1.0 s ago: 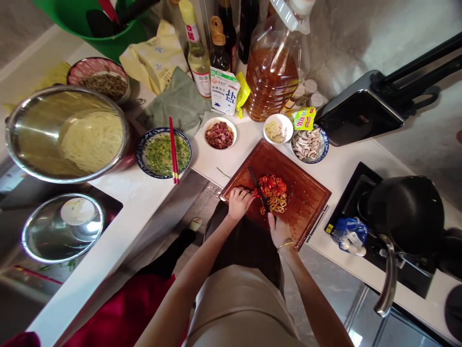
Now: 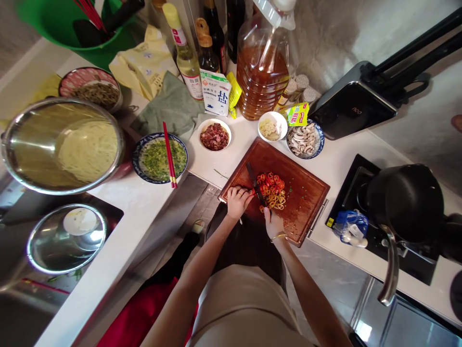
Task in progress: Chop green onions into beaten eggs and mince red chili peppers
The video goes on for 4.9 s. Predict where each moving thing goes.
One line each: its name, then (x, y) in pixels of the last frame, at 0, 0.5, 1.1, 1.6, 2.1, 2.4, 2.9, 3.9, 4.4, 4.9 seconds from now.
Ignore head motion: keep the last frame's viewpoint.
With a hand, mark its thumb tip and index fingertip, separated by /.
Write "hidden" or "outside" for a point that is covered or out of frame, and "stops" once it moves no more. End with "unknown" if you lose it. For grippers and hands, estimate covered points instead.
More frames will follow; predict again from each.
right hand: (267, 209)/(266, 211) (273, 208)/(275, 211) (272, 204)/(272, 208) (271, 214)/(272, 217) (265, 215)/(268, 218) (270, 207)/(268, 211) (270, 218)/(269, 223) (263, 218)/(267, 221) (265, 211)/(266, 213) (264, 215)/(268, 218)

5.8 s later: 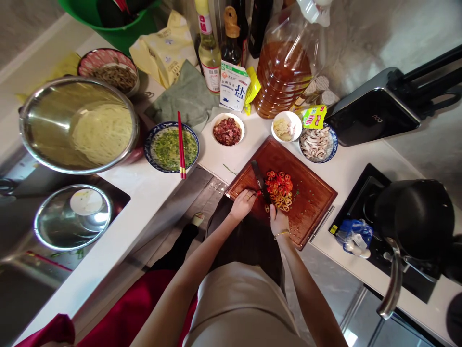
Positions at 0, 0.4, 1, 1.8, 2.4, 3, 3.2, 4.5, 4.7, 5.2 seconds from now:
black kitchen knife: (262, 185) (264, 191) (266, 189) (261, 193) (263, 193) (286, 186) (281, 193) (292, 174) (296, 174) (291, 180)
left hand: (255, 199)/(259, 196) (255, 198)/(258, 196) (255, 197)/(258, 196) (255, 197)/(256, 198) (256, 197)/(257, 196) (256, 190)/(254, 188) (250, 186)/(251, 182) (281, 151)/(282, 157) (283, 152)/(283, 157) (279, 157)/(280, 163)
right hand: (271, 207)/(271, 210) (273, 212)/(274, 214) (276, 213)/(275, 216) (271, 213)/(273, 216) (273, 214)/(274, 217) (298, 209)/(293, 215) (295, 214)/(292, 221) (308, 180)/(308, 193) (310, 182)/(307, 195) (310, 186)/(307, 197)

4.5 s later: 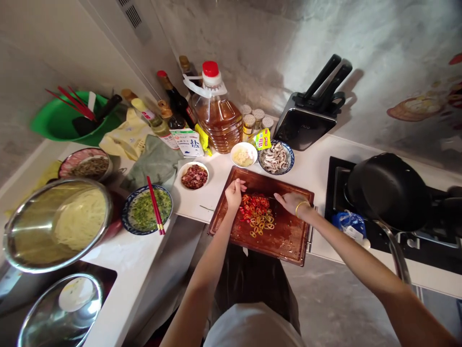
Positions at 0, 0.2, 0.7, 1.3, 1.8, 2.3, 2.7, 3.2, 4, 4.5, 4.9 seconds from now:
black kitchen knife: (260, 194) (264, 192) (262, 200) (260, 206) (260, 196) (264, 191) (263, 203) (263, 208) (264, 199) (266, 194) (267, 192)
left hand: (239, 179)/(246, 183) (242, 179)/(247, 182) (240, 185)/(246, 188) (236, 192)/(242, 195) (236, 182)/(243, 185) (242, 171)/(248, 178) (238, 182)/(245, 189) (239, 190)/(245, 197) (236, 181)/(243, 186) (241, 175)/(248, 181) (243, 175)/(249, 181)
right hand: (275, 195)/(284, 205) (279, 195)/(285, 206) (281, 199)/(286, 209) (278, 203)/(283, 215) (277, 193)/(284, 205) (282, 188)/(286, 200) (280, 203)/(284, 217) (283, 208)/(287, 220) (282, 199)/(284, 210) (283, 195)/(287, 206) (284, 193)/(287, 204)

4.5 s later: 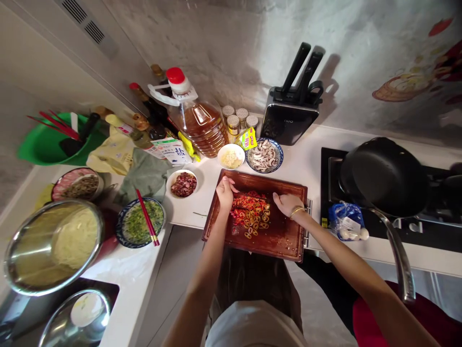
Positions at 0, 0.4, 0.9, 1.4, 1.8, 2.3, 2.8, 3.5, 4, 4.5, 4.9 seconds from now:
black kitchen knife: (256, 195) (257, 193) (253, 205) (250, 210) (254, 211) (253, 215) (257, 235) (252, 213) (250, 207) (252, 201) (252, 203)
left hand: (226, 179)/(235, 184) (229, 179)/(237, 184) (227, 190)/(237, 195) (220, 193)/(230, 198) (223, 195)/(232, 200) (223, 198)/(232, 204) (225, 227)/(234, 230) (222, 207)/(231, 211) (219, 198)/(228, 202) (220, 193)/(228, 198) (219, 194)/(229, 198)
right hand: (273, 194)/(279, 204) (274, 192)/(279, 202) (275, 206)/(281, 217) (269, 210)/(276, 222) (272, 211)/(278, 224) (272, 213)/(278, 225) (275, 228)/(284, 238) (271, 209)/(279, 218) (268, 200)/(277, 209) (269, 195)/(278, 204) (270, 198)/(278, 208)

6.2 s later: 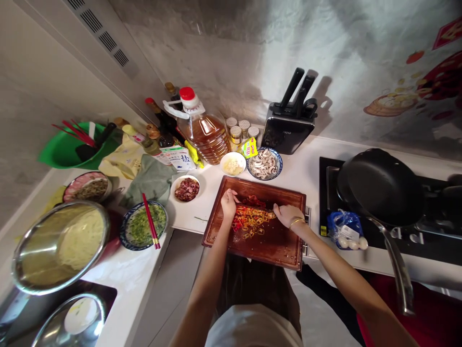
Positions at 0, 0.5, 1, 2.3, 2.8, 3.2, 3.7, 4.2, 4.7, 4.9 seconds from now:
black kitchen knife: (257, 205) (253, 206) (261, 202) (252, 217) (250, 228) (247, 229) (247, 230) (250, 230) stops
pile of chopped chili peppers: (252, 218) (252, 218) (242, 214) (245, 218) (249, 211) (246, 207) (251, 212) (251, 210) (250, 209) (246, 205)
left hand: (232, 189)/(239, 194) (226, 191)/(227, 187) (258, 224)/(261, 222) (242, 191)/(244, 190) (244, 218)/(238, 217) (260, 230)/(259, 227) (250, 212)/(248, 213) (249, 214)/(245, 212) (249, 210)/(244, 211) (264, 223)/(259, 219)
right hand: (275, 205)/(280, 215) (270, 207)/(276, 221) (277, 213)/(273, 230) (260, 228)/(268, 230) (261, 237)/(272, 236) (261, 237)/(271, 234) (259, 239)/(270, 235) (266, 240)/(276, 238) (269, 241)/(280, 239) (263, 240)/(274, 237)

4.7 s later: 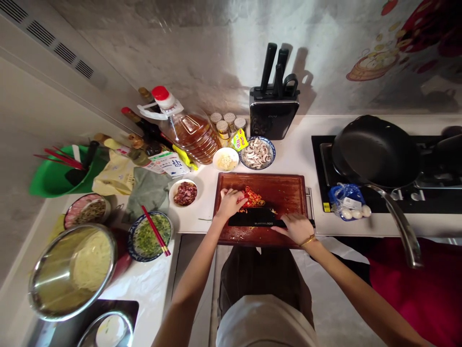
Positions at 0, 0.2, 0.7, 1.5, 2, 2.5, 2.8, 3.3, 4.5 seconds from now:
black kitchen knife: (256, 218) (256, 220) (250, 217) (253, 200) (253, 204) (255, 208) (255, 189) (259, 199) (259, 192)
left hand: (249, 200)/(244, 202) (265, 209)/(260, 207) (223, 200)/(226, 200) (235, 179)/(239, 180) (232, 184)/(237, 185) (235, 189)/(239, 189) (233, 174)/(238, 177) (236, 180)/(241, 181) (236, 176)/(240, 177)
right hand: (274, 226)/(284, 222) (268, 226)/(278, 221) (271, 223)/(281, 224) (266, 208)/(276, 214) (265, 213)/(275, 216) (267, 216)/(276, 218) (267, 198)/(277, 202) (269, 204)/(278, 208) (272, 197)/(281, 200)

